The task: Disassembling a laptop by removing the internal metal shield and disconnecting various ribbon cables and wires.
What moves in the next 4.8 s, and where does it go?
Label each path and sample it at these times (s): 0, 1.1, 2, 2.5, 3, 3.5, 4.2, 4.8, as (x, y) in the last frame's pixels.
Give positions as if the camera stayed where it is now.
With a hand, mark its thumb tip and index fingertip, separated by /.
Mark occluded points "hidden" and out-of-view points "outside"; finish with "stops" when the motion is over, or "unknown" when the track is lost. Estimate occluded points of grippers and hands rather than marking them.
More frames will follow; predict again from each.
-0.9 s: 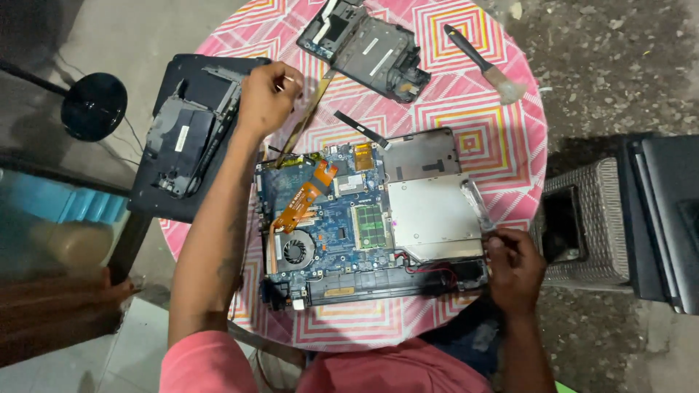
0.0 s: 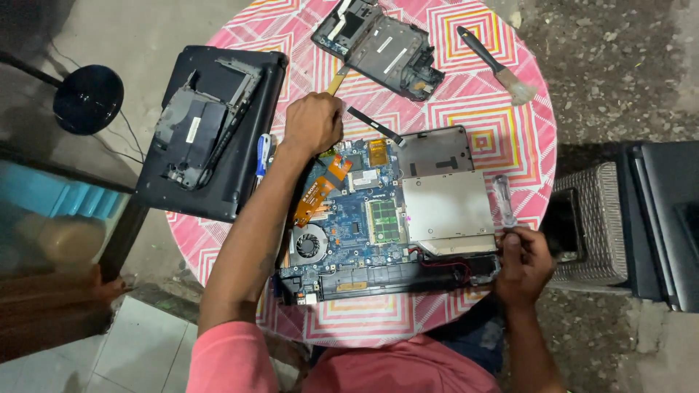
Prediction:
black flat tweezers: (375, 124) (375, 124) (377, 125) (335, 86) (318, 92) (321, 87) (306, 90) (306, 90)
thin wooden-handled brush: (333, 86) (333, 86) (333, 86) (333, 86) (333, 86) (333, 86) (296, 106) (200, 113)
left hand: (335, 118)/(335, 118) (307, 70)/(306, 72) (354, 120)/(362, 113) (315, 99)/(314, 92) (354, 122)/(354, 125) (306, 115)/(295, 112) (286, 139)/(287, 131) (219, 146)/(214, 140)

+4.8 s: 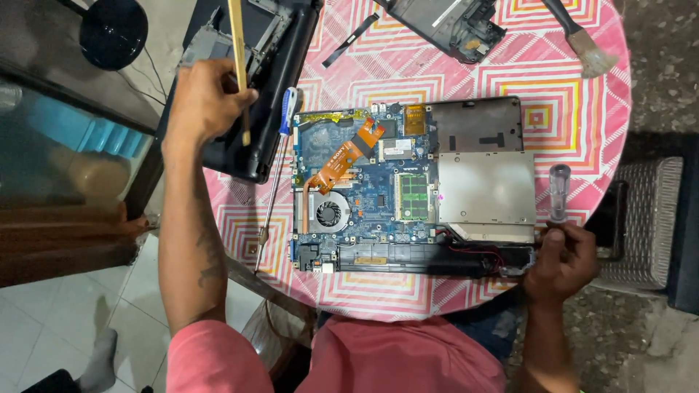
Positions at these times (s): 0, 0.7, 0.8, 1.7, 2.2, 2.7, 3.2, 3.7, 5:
thin wooden-handled brush: (239, 60) (244, 84) (242, 84) (216, 100) (216, 100) (216, 100) (216, 100) hidden hidden
clear-handled screwdriver: (558, 198) (559, 199) (560, 199) (568, 196) (553, 199) (562, 205) (562, 205) (560, 204) (473, 295)
small white cable with connector: hidden hidden hidden (387, 57) (365, 62) (365, 62) hidden hidden hidden
left hand: (247, 98)/(242, 90) (239, 110)/(220, 106) (243, 104)/(228, 97) (355, 71)/(357, 59) (341, 123)/(340, 114) (330, 122)/(328, 116) (331, 123)/(330, 117) (334, 123)/(335, 118) (338, 128)/(335, 121)
right hand: (558, 234)/(560, 228) (559, 234)/(560, 229) (560, 234)/(562, 229) (566, 232)/(564, 227) (554, 229)/(549, 227) (552, 236)/(551, 234) (552, 237)/(549, 236) (549, 237)/(548, 237) (471, 286)/(476, 269)

